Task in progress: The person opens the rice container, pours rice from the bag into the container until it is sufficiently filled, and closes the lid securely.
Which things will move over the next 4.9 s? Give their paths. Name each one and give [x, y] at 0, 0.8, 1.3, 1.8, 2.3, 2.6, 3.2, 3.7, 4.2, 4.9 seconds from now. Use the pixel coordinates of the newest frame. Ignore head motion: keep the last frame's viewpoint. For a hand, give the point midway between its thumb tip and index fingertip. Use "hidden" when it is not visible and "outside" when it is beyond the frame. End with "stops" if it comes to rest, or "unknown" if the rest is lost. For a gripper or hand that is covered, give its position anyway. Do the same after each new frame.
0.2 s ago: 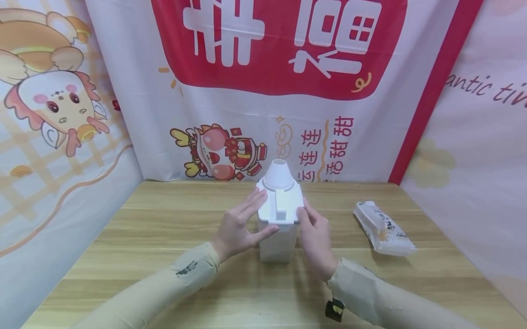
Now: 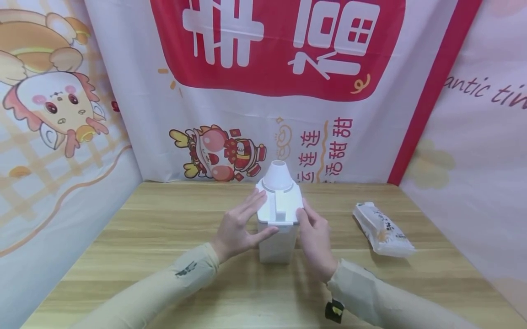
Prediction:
left hand: [268, 213] [268, 213] [268, 213] [268, 213] [267, 212] [268, 213] [265, 212] [260, 205] stops
right hand: [297, 201] [297, 201] [298, 201] [298, 201] [296, 201] [297, 201] [295, 203] [297, 207] [300, 209] [291, 212]

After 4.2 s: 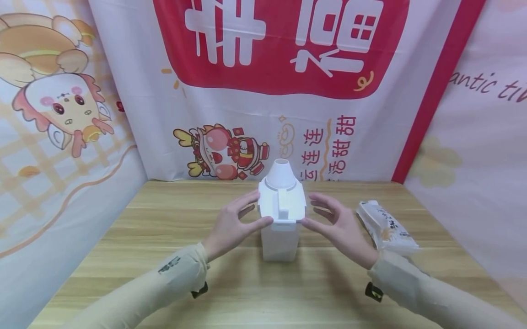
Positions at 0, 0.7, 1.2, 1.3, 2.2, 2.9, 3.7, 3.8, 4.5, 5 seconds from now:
white rice container with lid: [281, 213] [280, 213] [280, 213] [280, 212] [279, 209] [280, 204] [280, 200] [281, 199] stops
left hand: [263, 205] [263, 207] [262, 206] [262, 205] [261, 202] [262, 198] [263, 194] [263, 193] [264, 190] [265, 189]
right hand: [302, 207] [293, 210] [292, 209] [292, 209] [292, 206] [292, 201] [292, 197] [292, 196] stops

